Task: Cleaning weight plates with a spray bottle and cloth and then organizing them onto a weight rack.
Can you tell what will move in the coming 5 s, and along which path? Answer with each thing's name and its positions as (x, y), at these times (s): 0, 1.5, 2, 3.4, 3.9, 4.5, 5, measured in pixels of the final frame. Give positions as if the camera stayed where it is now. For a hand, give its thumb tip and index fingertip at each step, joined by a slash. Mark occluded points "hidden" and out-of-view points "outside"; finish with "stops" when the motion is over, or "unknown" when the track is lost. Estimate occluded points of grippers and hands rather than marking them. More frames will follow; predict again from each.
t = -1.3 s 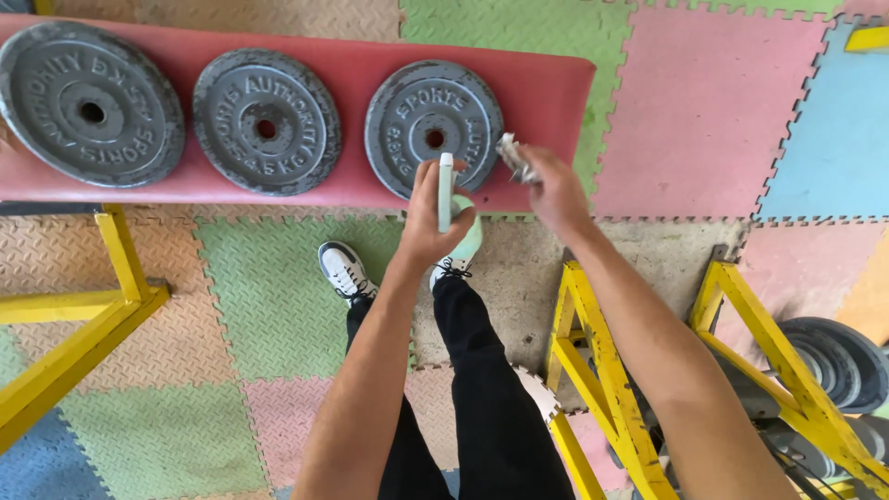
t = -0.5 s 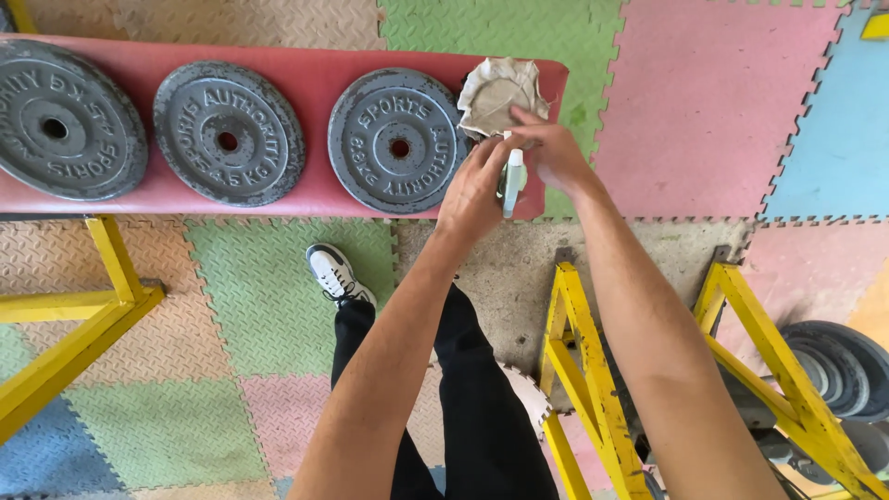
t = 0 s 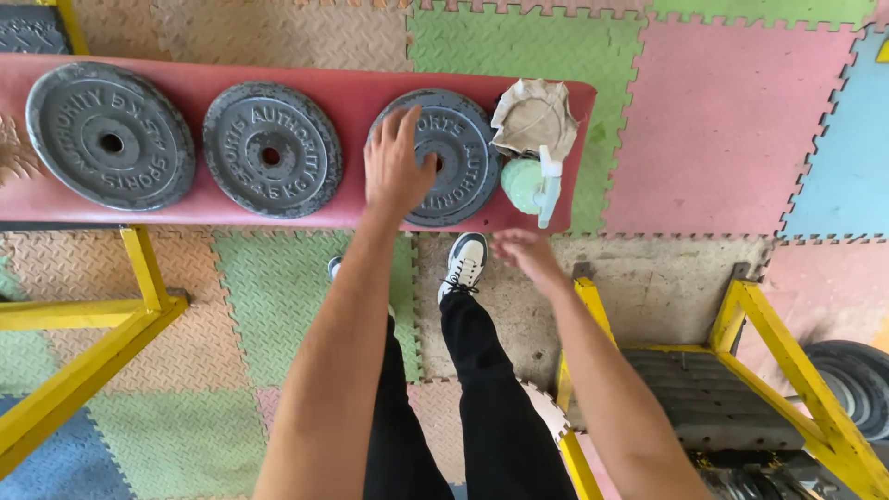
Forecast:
dark gray weight plate: (433, 158) (425, 235) (361, 298) outside outside outside hidden
left hand: (430, 160)/(414, 104) (384, 224)/(344, 216) (265, 333)/(207, 315) outside unknown
right hand: (502, 240)/(494, 238) (472, 226)/(477, 218) (408, 318)/(440, 265) outside outside unknown

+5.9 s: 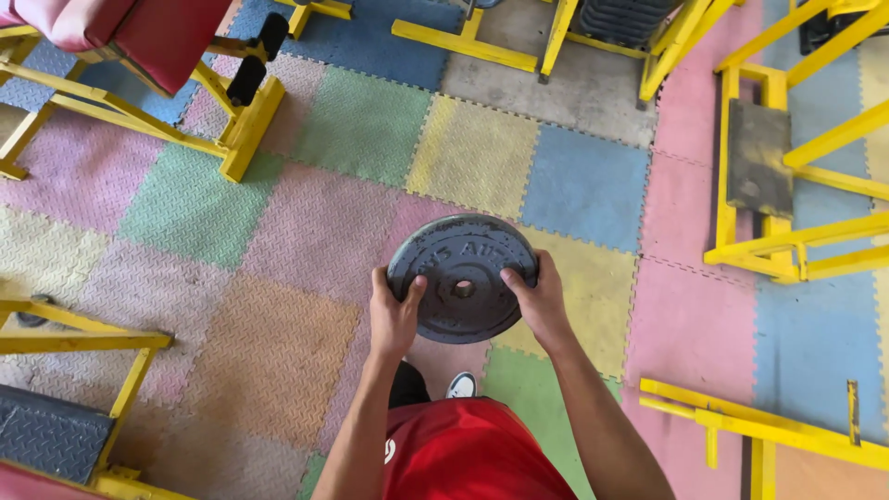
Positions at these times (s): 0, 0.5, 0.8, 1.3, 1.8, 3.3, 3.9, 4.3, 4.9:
dark gray weight plate: (463, 281) (418, 135) (389, 62) outside outside outside outside outside outside
left hand: (421, 276)/(400, 269) (379, 122)/(366, 122) (353, 46)/(340, 48) outside outside outside outside outside outside
right hand: (505, 271)/(519, 259) (455, 133)/(470, 126) (425, 59)/(443, 54) outside outside outside outside outside outside

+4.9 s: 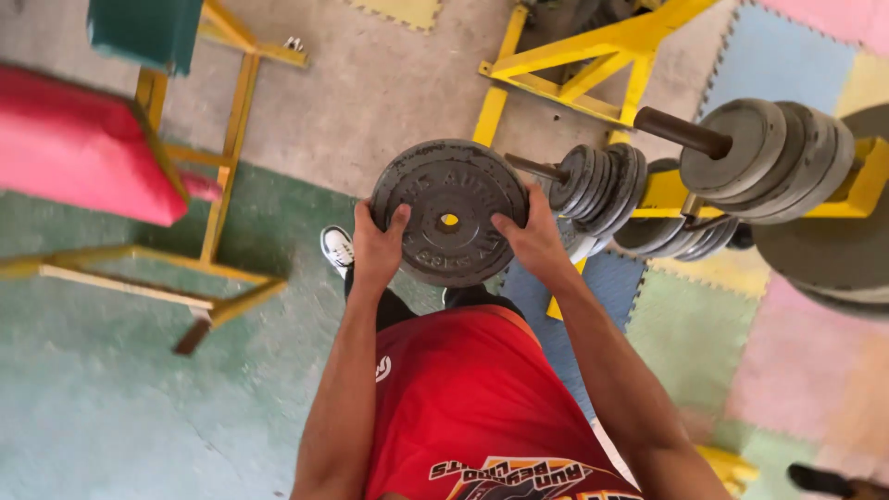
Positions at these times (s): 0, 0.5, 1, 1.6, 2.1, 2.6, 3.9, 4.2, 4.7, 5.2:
dark gray weight plate: (449, 215) (365, 177) (373, 186) (426, 175) (448, 179) (448, 178) (455, 177) (471, 181) (508, 196) (524, 200)
left hand: (404, 206)/(384, 199) (330, 144)/(322, 134) (352, 148)/(352, 142) (408, 151)/(404, 149) (436, 160)/(430, 156) (437, 161)/(434, 154) (452, 164)/(460, 163) (473, 164)/(479, 160) (515, 179)/(520, 168) (530, 183)/(537, 163)
right hand: (494, 217)/(510, 188) (398, 205)/(432, 194) (397, 212)/(427, 209) (446, 184)/(471, 179) (462, 186)/(483, 183) (458, 184)/(474, 182) (451, 182)/(465, 179) (465, 190)/(480, 189) (499, 209)/(516, 213) (514, 216)/(523, 233)

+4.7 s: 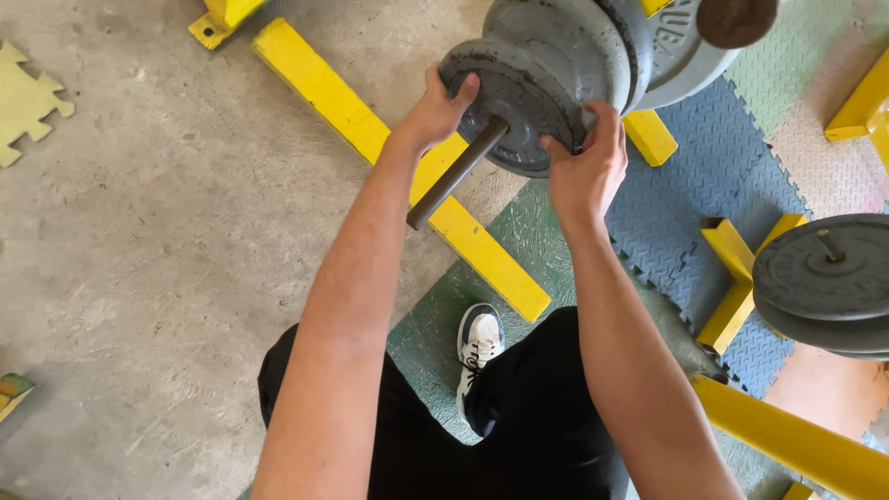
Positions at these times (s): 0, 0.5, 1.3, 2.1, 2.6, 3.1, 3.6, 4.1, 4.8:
dark gray weight plate: (510, 111) (532, 85) (536, 64) stops
left hand: (476, 79)/(445, 61) (503, 53)/(455, 22) (487, 58)/(446, 22) (434, 237)/(351, 154) unknown
right hand: (545, 145)/(590, 110) (561, 121)/(619, 120) (530, 128)/(545, 140) (711, 213)/(718, 187) unknown

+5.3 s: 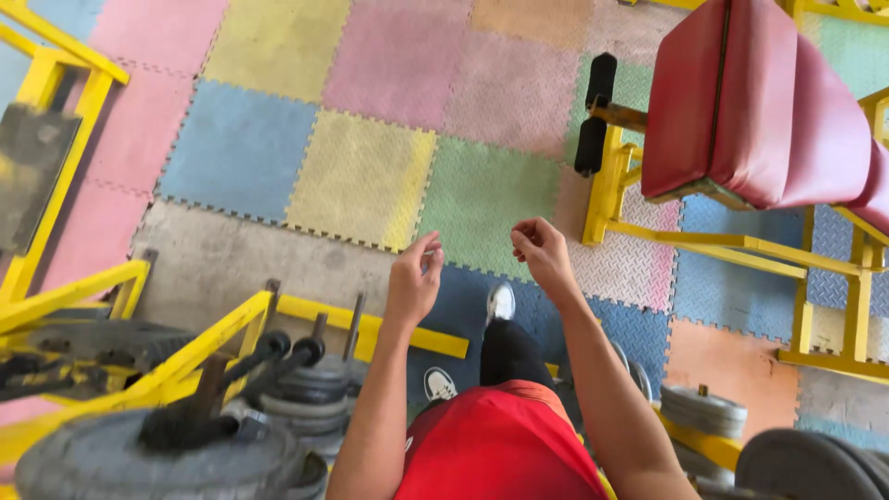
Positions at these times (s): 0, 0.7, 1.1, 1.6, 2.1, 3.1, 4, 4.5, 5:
left hand: (439, 252)/(436, 234) (522, 8)/outside outside outside outside outside outside outside outside
right hand: (515, 233)/(515, 234) (595, 17)/(594, 21) outside outside outside outside outside outside outside

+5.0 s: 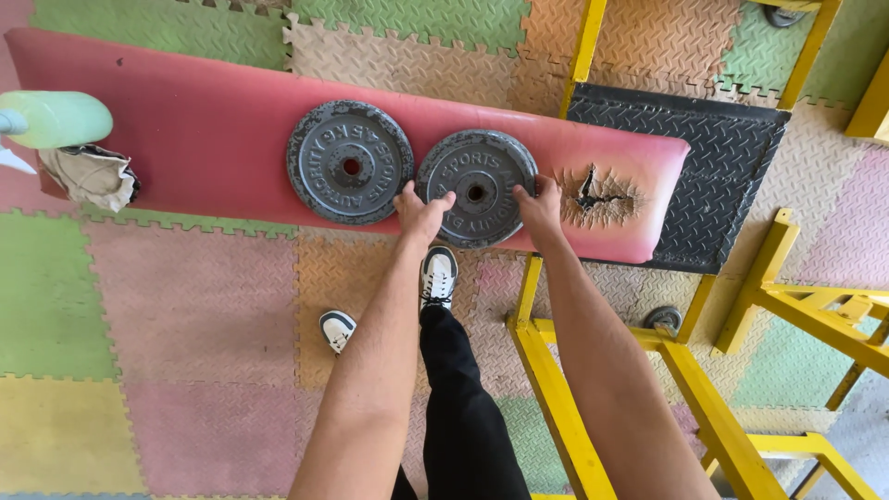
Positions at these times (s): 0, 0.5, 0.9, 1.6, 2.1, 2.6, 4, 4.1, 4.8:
dark gray weight plate: (476, 189) (472, 214) (414, 241) outside outside outside outside outside outside
left hand: (453, 196)/(407, 182) (442, 214)/(402, 199) (357, 263)/(305, 240) outside outside outside outside outside outside
right hand: (515, 187)/(533, 176) (519, 202)/(530, 197) (479, 219)/(500, 200) outside outside outside outside outside outside

